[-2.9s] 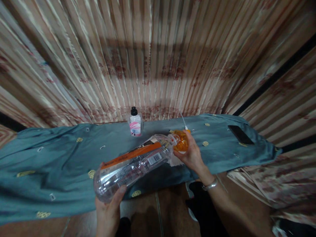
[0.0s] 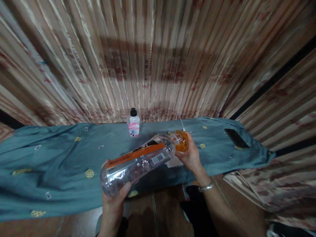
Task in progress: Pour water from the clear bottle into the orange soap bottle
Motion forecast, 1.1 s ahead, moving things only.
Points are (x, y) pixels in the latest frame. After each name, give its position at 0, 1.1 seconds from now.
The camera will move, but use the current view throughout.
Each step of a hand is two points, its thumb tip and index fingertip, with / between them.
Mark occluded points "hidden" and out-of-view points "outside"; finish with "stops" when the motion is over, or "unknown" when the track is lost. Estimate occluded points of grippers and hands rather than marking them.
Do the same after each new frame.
left hand: (129, 176)/(109, 160) (125, 177)/(102, 160)

